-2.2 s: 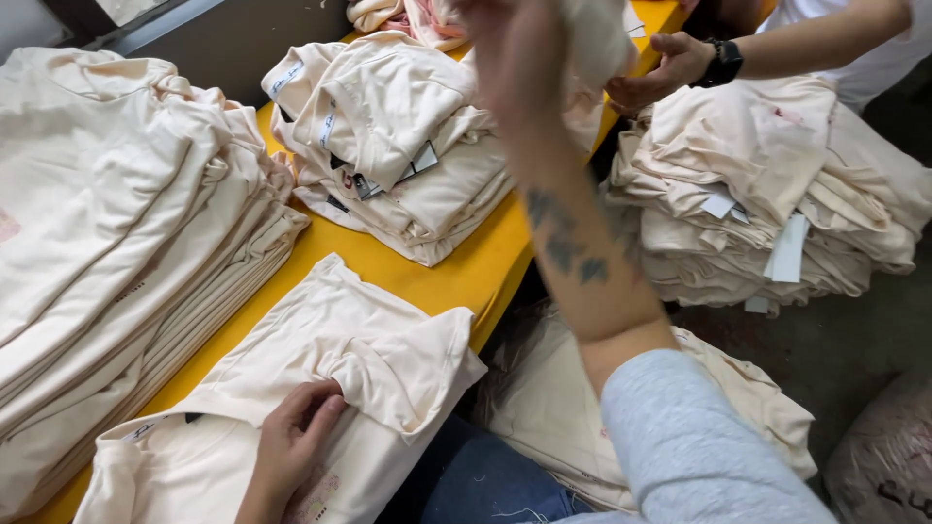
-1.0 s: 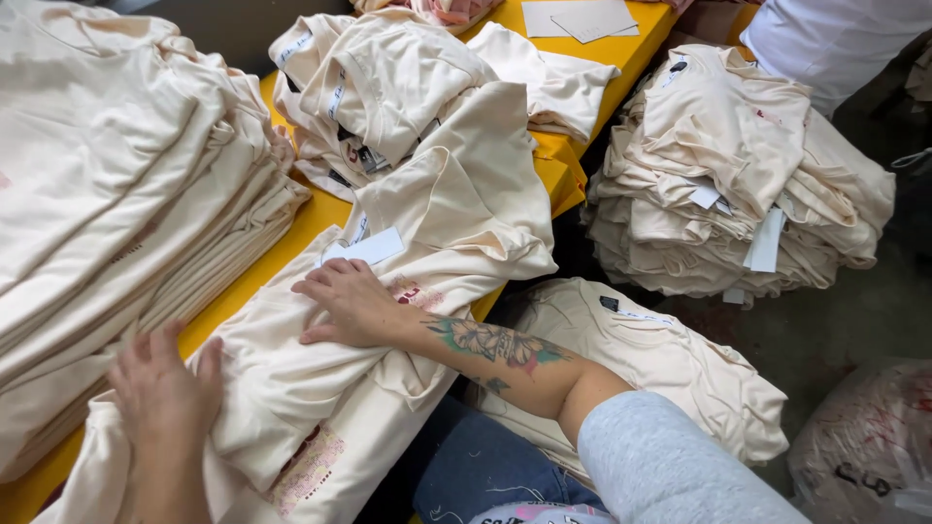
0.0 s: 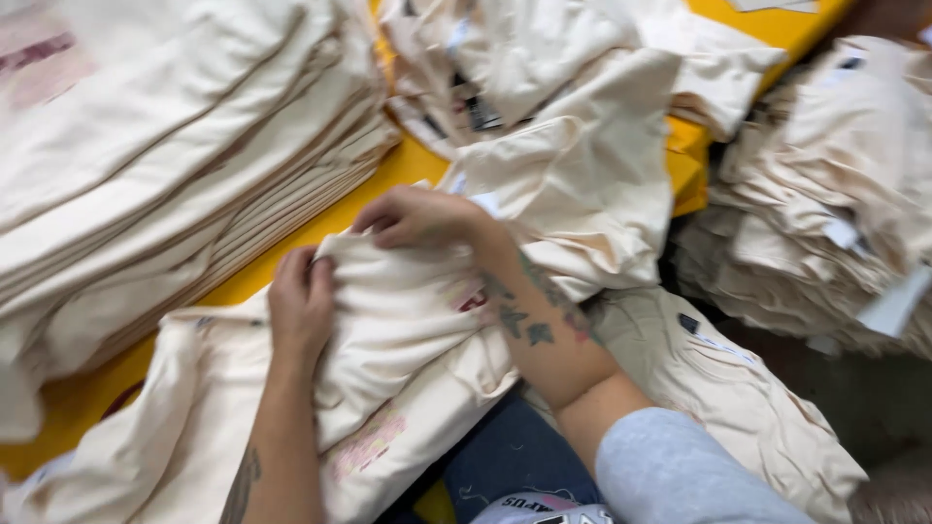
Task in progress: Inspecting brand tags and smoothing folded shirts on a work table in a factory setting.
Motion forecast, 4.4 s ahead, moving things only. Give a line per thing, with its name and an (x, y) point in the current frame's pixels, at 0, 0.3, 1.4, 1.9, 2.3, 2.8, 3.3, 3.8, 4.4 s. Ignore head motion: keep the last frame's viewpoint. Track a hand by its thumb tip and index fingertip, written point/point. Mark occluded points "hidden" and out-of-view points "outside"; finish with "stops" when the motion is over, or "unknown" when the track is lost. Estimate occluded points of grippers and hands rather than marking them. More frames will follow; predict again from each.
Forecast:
left hand: (325, 258)/(326, 251) (318, 255)/(324, 248) (341, 248)/(338, 252) (334, 252)/(334, 252) (344, 241)/(339, 249) (339, 247)/(337, 250) (318, 251)/(316, 250) (328, 247)/(324, 248) (323, 254)/(320, 253)
right hand: (382, 238)/(355, 232) (387, 226)/(365, 225) (355, 246)/(351, 244) (360, 254)/(354, 244) (351, 259)/(344, 250) (349, 259)/(339, 249) (352, 253)/(340, 243) (346, 256)/(335, 249) (352, 247)/(336, 234)

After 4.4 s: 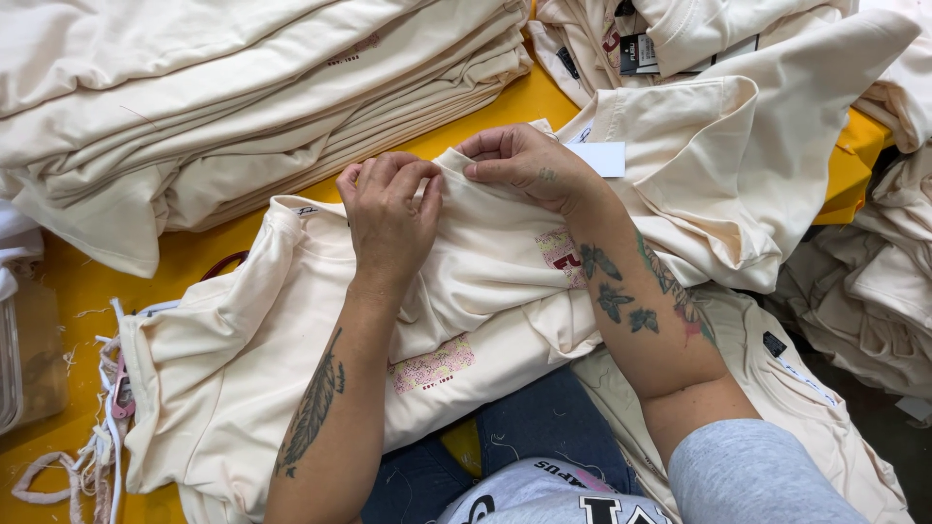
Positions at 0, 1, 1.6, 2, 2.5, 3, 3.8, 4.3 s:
right hand: (465, 175)/(452, 158) (460, 183)/(435, 118) (466, 179)/(430, 119) (458, 179)/(434, 117) (458, 164)/(443, 126) (456, 170)/(446, 131) (463, 167)/(446, 127) (458, 171)/(450, 134)

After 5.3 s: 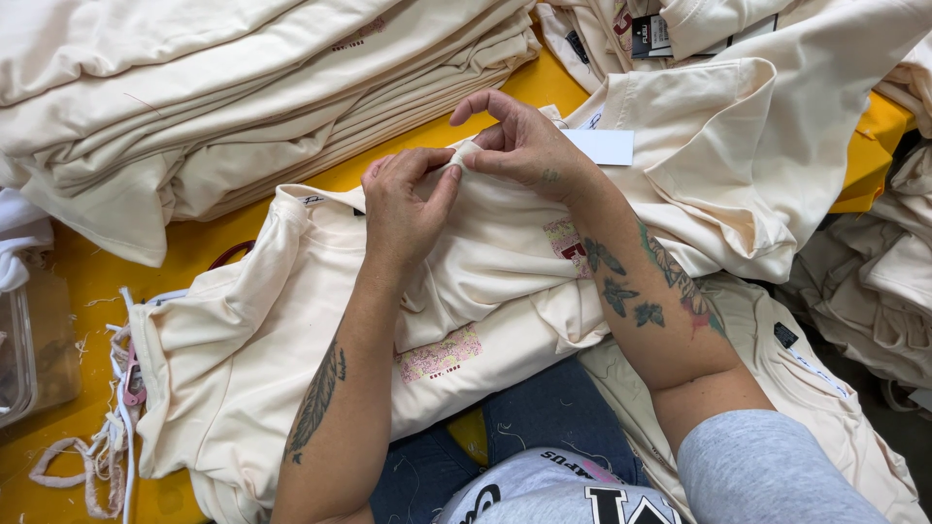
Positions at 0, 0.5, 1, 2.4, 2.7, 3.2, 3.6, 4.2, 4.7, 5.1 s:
right hand: (463, 158)/(456, 123) (461, 170)/(438, 106) (473, 172)/(430, 102) (470, 157)/(435, 100) (472, 165)/(440, 105) (472, 155)/(463, 112) (477, 143)/(474, 107) (463, 157)/(470, 155) (475, 157)/(469, 163) (466, 165)/(462, 164)

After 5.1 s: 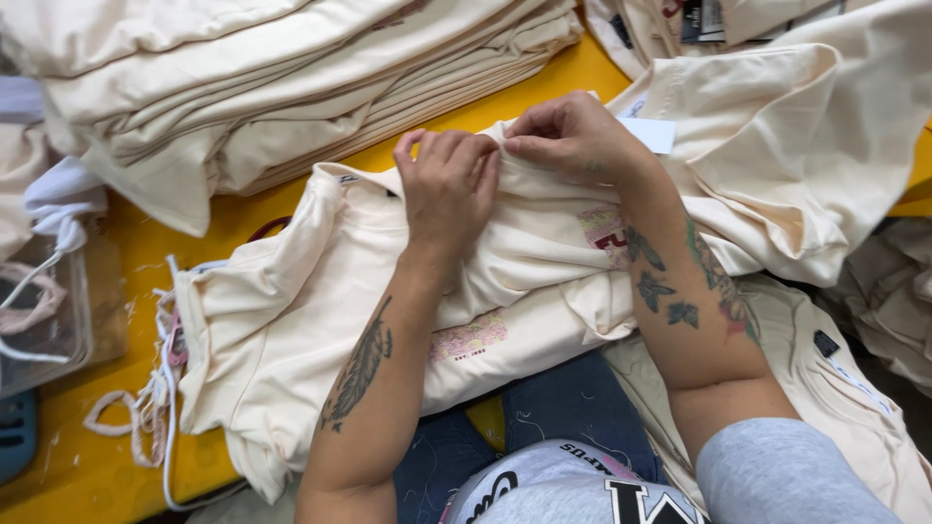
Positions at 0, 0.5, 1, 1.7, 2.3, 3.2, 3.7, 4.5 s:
cream T-shirt with maroon logo and white hang tag: (699, 178) (698, 177) (698, 178) (700, 182) (703, 191) (731, 259) stops
left hand: (501, 152)/(495, 147) (489, 150)/(486, 153) (494, 142)/(490, 151) (498, 145)/(493, 150) (503, 199)/(503, 186) (536, 301)/(543, 282) (531, 303)/(539, 276) (530, 307)/(540, 279)
right hand: (507, 148)/(503, 147) (501, 149)/(494, 153) (500, 143)/(496, 148) (503, 139)/(497, 147) (524, 176)/(514, 172) (593, 303)/(567, 268) (575, 303)/(567, 257) (568, 317)/(577, 253)

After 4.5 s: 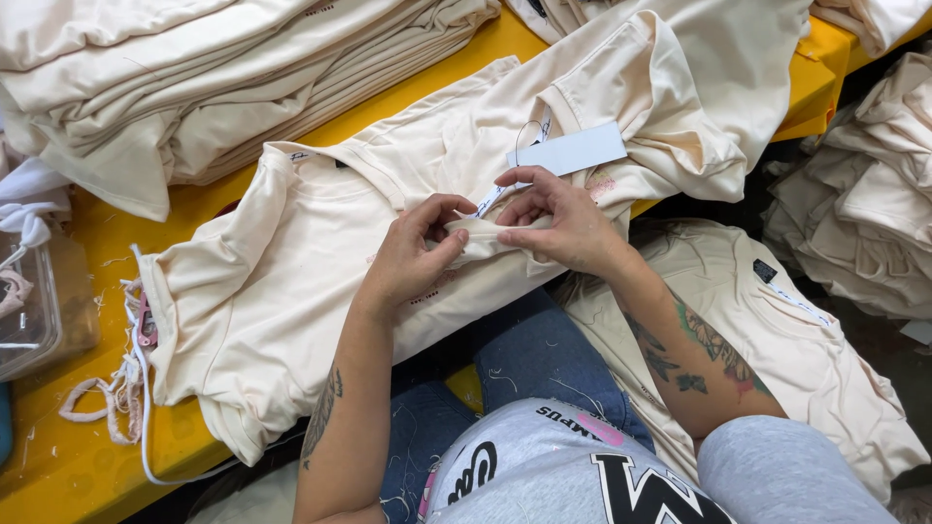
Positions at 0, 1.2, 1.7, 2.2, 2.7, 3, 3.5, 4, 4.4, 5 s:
cream T-shirt with maroon logo and white hang tag: (626, 167) (618, 178) (606, 195) (494, 258) (401, 309) (353, 336) (324, 353) stops
left hand: (465, 236)/(472, 211) (484, 237)/(482, 235) (475, 229)/(471, 207) unknown

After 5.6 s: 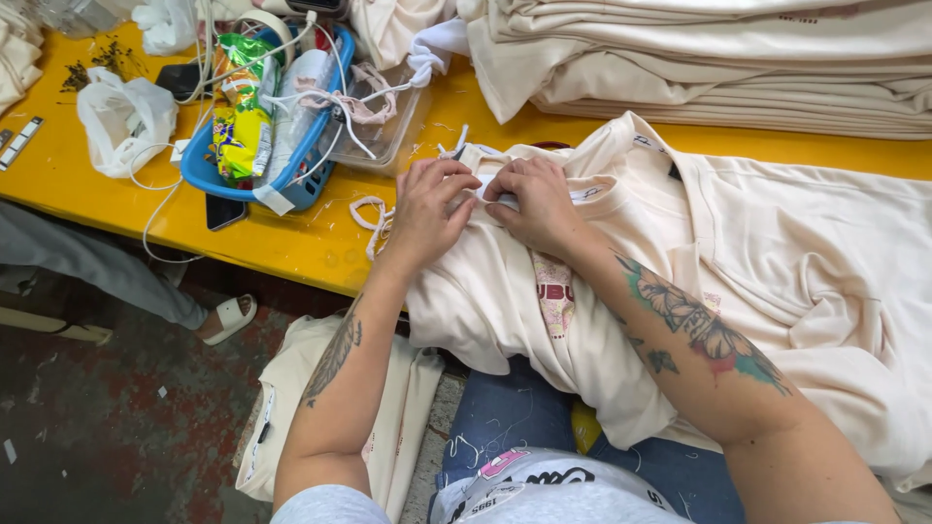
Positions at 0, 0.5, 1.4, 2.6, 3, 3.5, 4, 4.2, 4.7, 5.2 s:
left hand: (477, 201)/(476, 196) (461, 196)/(464, 190) (472, 203)/(473, 202) (470, 197)/(469, 199) (464, 199)/(463, 199) (469, 197)/(470, 196) (460, 193)/(457, 191) (458, 197)/(456, 195) (473, 196)/(472, 194) (462, 199)/(460, 196)
right hand: (489, 212)/(493, 203) (487, 211)/(491, 202) (489, 204)/(491, 200) (485, 203)/(489, 200) (484, 202)/(487, 197) (480, 201)/(480, 196) (481, 197)/(480, 194) stops

